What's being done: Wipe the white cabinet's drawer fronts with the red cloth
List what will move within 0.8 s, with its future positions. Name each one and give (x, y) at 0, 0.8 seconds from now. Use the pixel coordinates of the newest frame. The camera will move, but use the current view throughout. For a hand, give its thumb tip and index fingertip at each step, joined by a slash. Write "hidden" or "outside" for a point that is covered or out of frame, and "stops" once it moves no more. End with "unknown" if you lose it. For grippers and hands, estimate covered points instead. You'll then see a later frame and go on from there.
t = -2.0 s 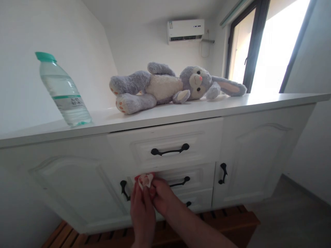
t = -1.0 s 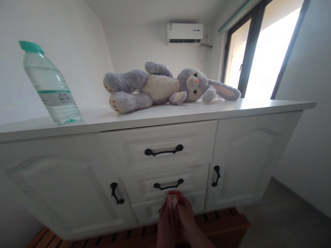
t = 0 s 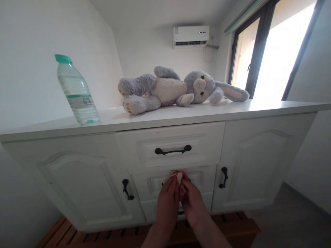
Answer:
red and white cloth: (179, 177) (157, 196)
left hand: (177, 186)/(178, 176) (160, 211)/(159, 196)

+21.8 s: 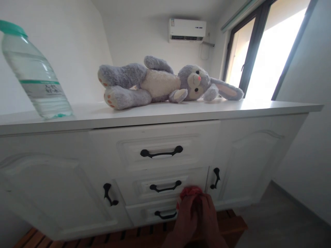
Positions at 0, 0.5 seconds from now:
red and white cloth: (190, 194) (128, 200)
left hand: (193, 207)/(198, 193) (129, 215)/(130, 201)
right hand: (199, 200)/(195, 195) (138, 202)/(132, 200)

